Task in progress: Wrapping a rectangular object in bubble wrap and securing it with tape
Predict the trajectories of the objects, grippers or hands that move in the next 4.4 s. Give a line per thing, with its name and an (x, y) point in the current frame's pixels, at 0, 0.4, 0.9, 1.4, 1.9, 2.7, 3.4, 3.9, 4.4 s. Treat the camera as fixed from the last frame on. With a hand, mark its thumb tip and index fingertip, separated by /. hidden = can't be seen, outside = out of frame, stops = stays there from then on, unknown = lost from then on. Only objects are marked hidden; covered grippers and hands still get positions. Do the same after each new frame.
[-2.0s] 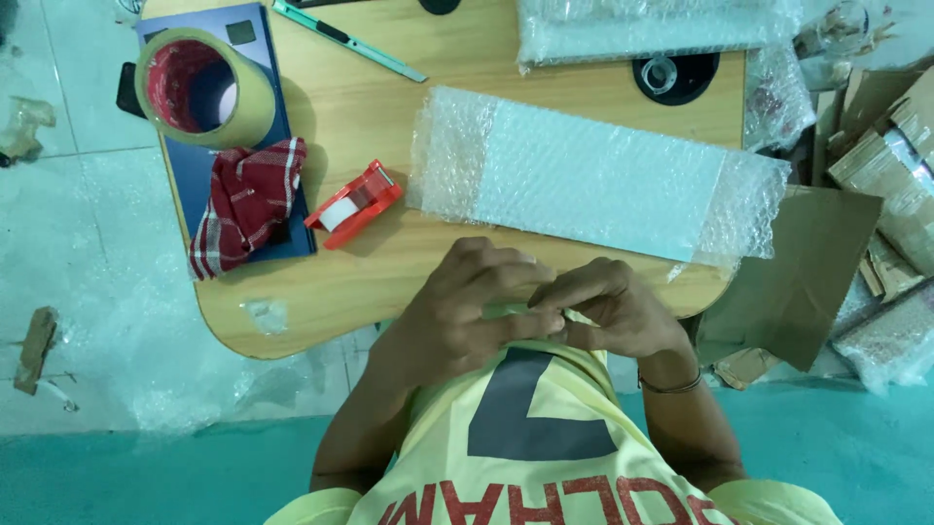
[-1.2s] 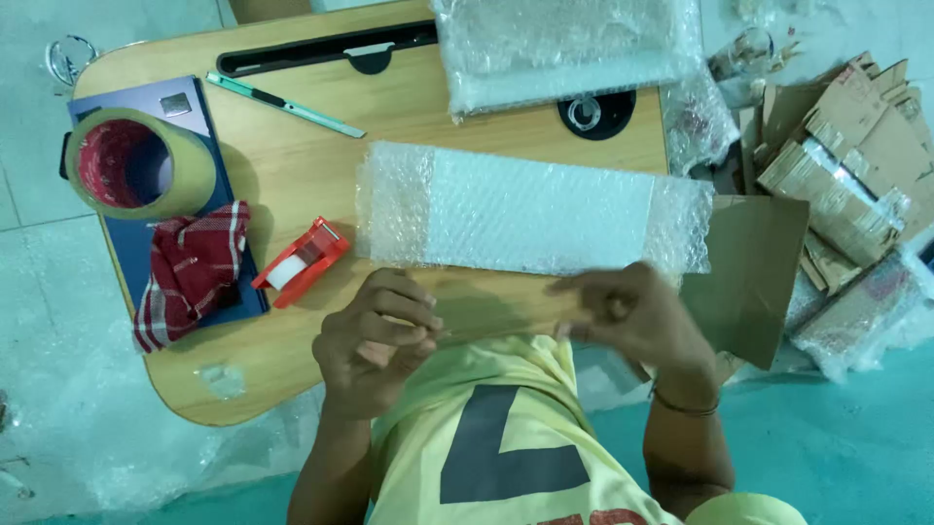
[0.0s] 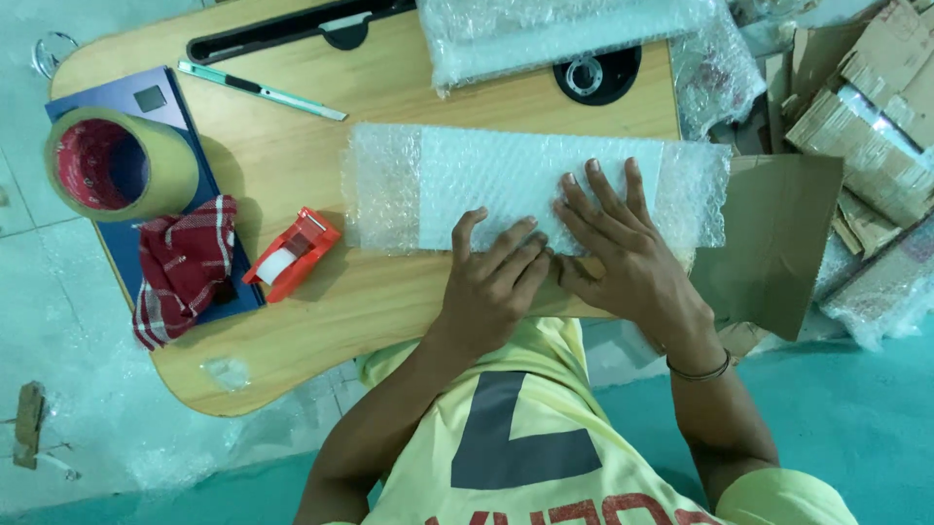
left hand: (543, 256)/(548, 255) (539, 263)/(543, 261) (534, 247)/(542, 241) (532, 253)/(535, 249) (530, 261)/(548, 250) (552, 231)/(561, 228) (545, 249)/(557, 246) (550, 227)/(553, 225) (558, 246)/(547, 231)
right hand: (564, 250)/(549, 203) (561, 250)/(548, 204) (558, 251)/(544, 205) (559, 253)/(548, 218) (573, 251)/(557, 218) (583, 248)/(563, 217) (584, 242)/(558, 221) (582, 242)/(554, 211) (578, 236)/(558, 203)

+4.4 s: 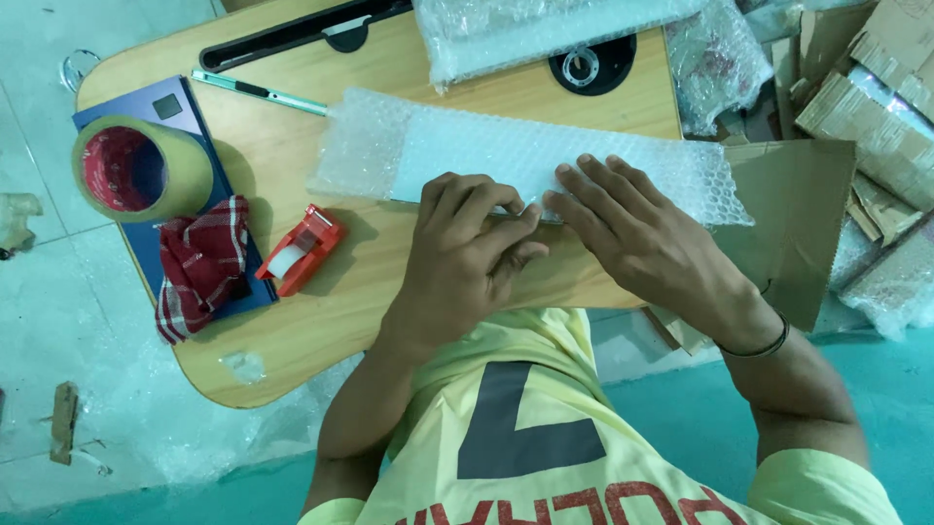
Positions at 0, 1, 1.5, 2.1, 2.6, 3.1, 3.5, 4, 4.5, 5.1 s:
red tape dispenser: (302, 249) (302, 249) (302, 249) (302, 249) (302, 249) (379, 255) (451, 287) (457, 276) (473, 272) (469, 269)
left hand: (548, 234)/(537, 219) (526, 211)/(538, 201) (514, 207)/(533, 203) (503, 262)/(521, 250) (352, 262)/(260, 217) (410, 255)/(359, 221) (475, 291)/(461, 270) (479, 272)/(463, 249) (493, 274)/(495, 247) (480, 273)/(499, 245)
right hand: (572, 224)/(550, 192) (558, 220)/(550, 187) (553, 234)/(548, 188) (545, 228)/(536, 194) (625, 184)/(613, 189) (602, 207)/(599, 203) (546, 249)/(553, 247) (580, 235)/(565, 251) (532, 264)/(540, 259) (497, 267)/(515, 259)

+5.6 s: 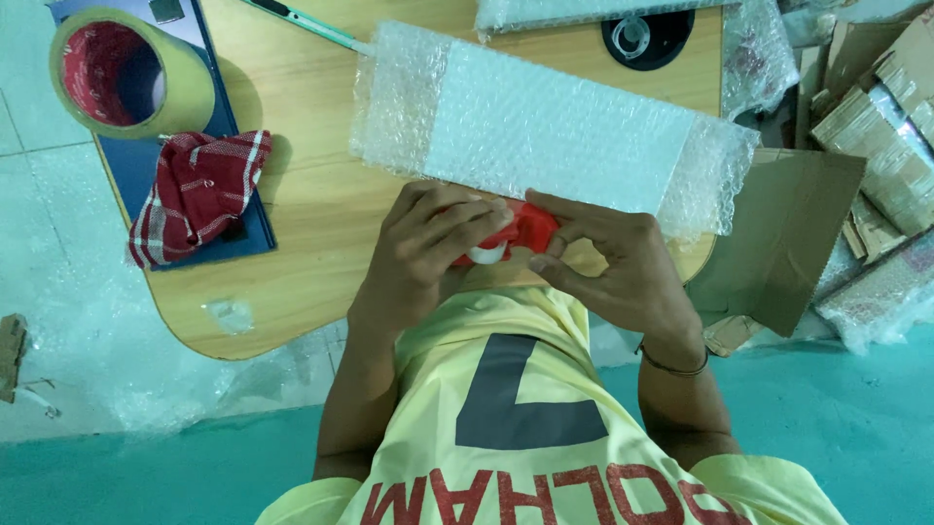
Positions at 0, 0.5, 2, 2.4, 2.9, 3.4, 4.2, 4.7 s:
red tape dispenser: (505, 233) (489, 249) (509, 250) (508, 248) (502, 244) (499, 244) (358, 239) (358, 239)
left hand: (506, 236)/(513, 217) (490, 259)/(491, 231) (510, 259)/(514, 239) (511, 260)/(513, 231) (505, 254)/(505, 220) (502, 253)/(502, 219) (377, 245)/(348, 212) (541, 276)/(559, 276)
right hand: (540, 256)/(553, 257) (563, 274)/(584, 273) (566, 265)/(580, 252) (563, 263)/(575, 252) (557, 253)/(571, 246) (557, 251)/(571, 247) (571, 245)/(575, 236) (572, 282)/(580, 186)

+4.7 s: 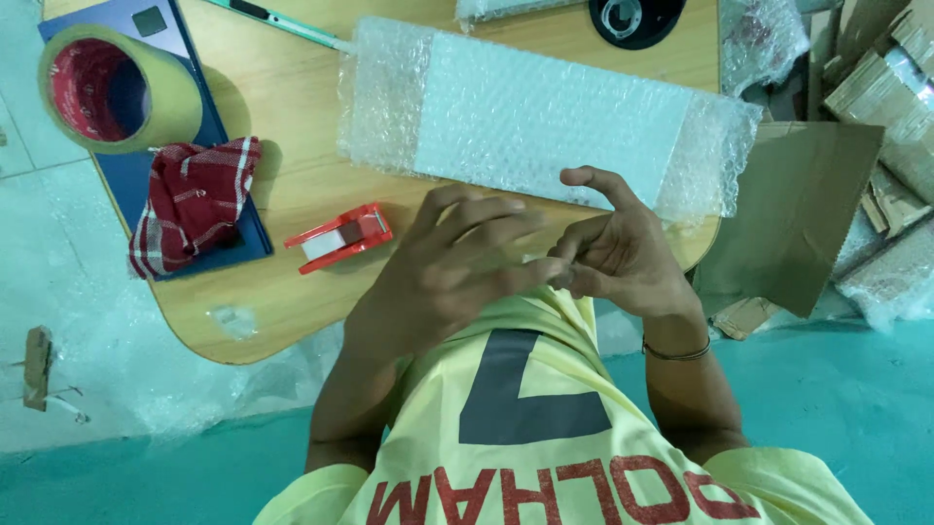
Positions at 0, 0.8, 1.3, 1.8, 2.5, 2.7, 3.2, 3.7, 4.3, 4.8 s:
bubble-wrapped white rectangular panel: (549, 118) (540, 125) (541, 127) (541, 128) (539, 108) (532, 109) (525, 101) (522, 85) (527, 99) (533, 121)
left hand: (527, 270)/(542, 269) (578, 215)/(576, 217) (612, 214)/(607, 211) (602, 221)/(601, 209) (619, 213)/(621, 202) (618, 208)/(620, 209) (628, 200)/(644, 172) (626, 224)/(569, 216) (629, 166)/(642, 142) (577, 194)/(598, 167)
right hand: (563, 273)/(567, 173) (620, 232)/(637, 172) (632, 222)/(631, 183) (621, 224)/(615, 184) (641, 208)/(630, 169) (642, 211)/(635, 174) (671, 193)/(671, 162) (672, 176)/(682, 157) (658, 202)/(669, 170) (621, 236)/(638, 181)

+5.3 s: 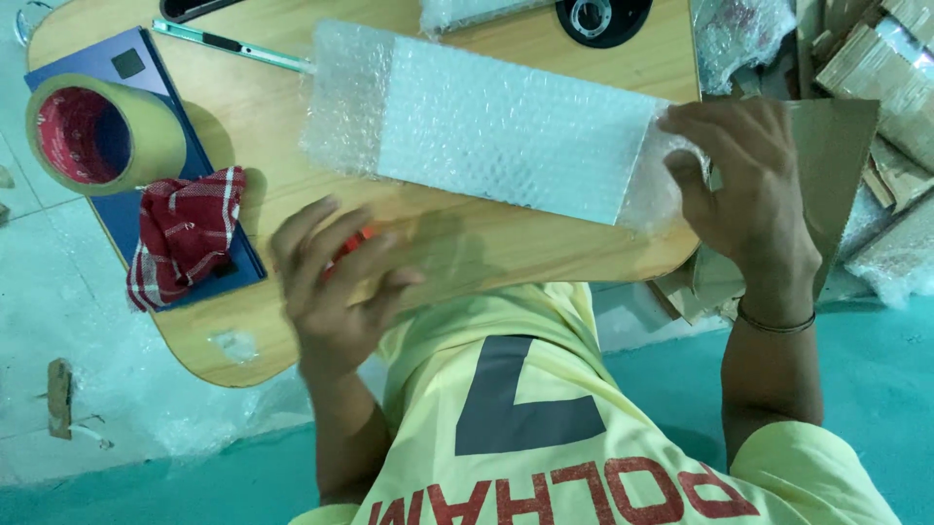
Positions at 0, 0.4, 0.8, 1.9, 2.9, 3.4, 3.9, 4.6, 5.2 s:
bubble-wrapped white rectangular panel: (511, 130) (494, 129) (492, 128) (374, 166) (411, 197) (415, 227) (417, 255) (421, 249) (425, 248)
red tape dispenser: (339, 249) (339, 249) (309, 262) (278, 260) stops
left hand: (432, 278)/(401, 234) (338, 304)/(282, 243) (358, 271)/(305, 231) (269, 298)/(146, 77) (307, 173)/(343, 199) (297, 200)/(317, 173) (312, 235)/(348, 219) (349, 230)/(380, 233) (363, 297)/(307, 108)
right hand: (664, 152)/(660, 133) (564, 183)/(589, 74) (488, 122)/(483, 39) (477, 223)/(463, 88) (511, 106)/(505, 91) (535, 149)/(530, 62) (524, 189)/(487, 162) (555, 191)/(500, 181) (506, 204)/(486, 165)

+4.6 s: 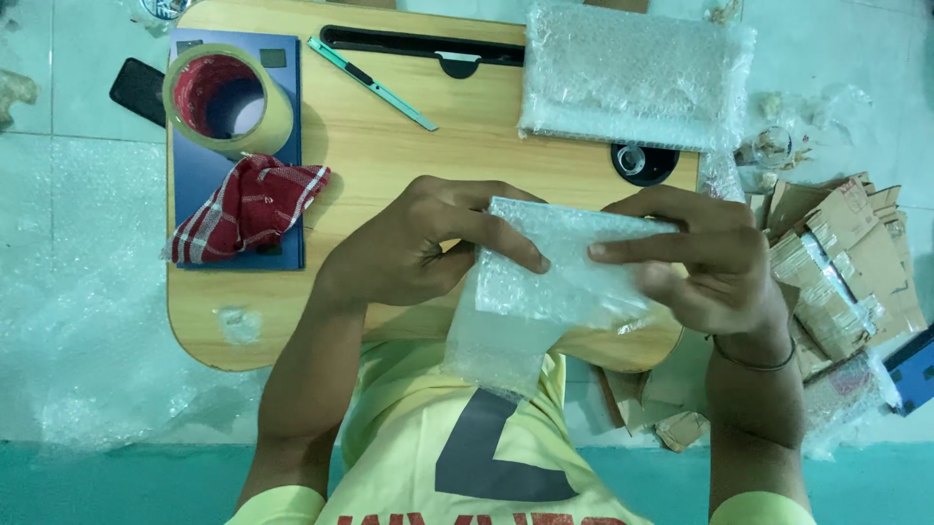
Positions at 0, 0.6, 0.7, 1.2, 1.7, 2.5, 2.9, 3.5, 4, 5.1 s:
bubble-wrapped white rectangular panel: (537, 292) (534, 292) (531, 292) (529, 284) (533, 266) (521, 266) (520, 264) (520, 266) (519, 263) (515, 274)
red tape dispenser: (378, 264) (378, 264) (378, 264) (378, 264) (378, 264) (378, 264) (378, 264) (378, 264) (386, 255) (479, 249)
left hand: (472, 259)/(533, 269) (506, 315)/(526, 165) (499, 266)/(514, 135) (508, 247)/(523, 203) (519, 198)/(511, 167) (484, 193)/(481, 155) (494, 209)/(482, 203) (482, 255)/(464, 236) (390, 307)/(381, 222) (467, 269)/(480, 226)
right hand: (661, 279)/(603, 260) (580, 278)/(582, 245) (581, 279)/(584, 244) (581, 244)/(572, 233) (589, 210)/(594, 189) (548, 203)/(548, 180) (549, 198)/(539, 198) (540, 210)/(500, 205) (539, 219)/(498, 203) (496, 270)/(500, 245)

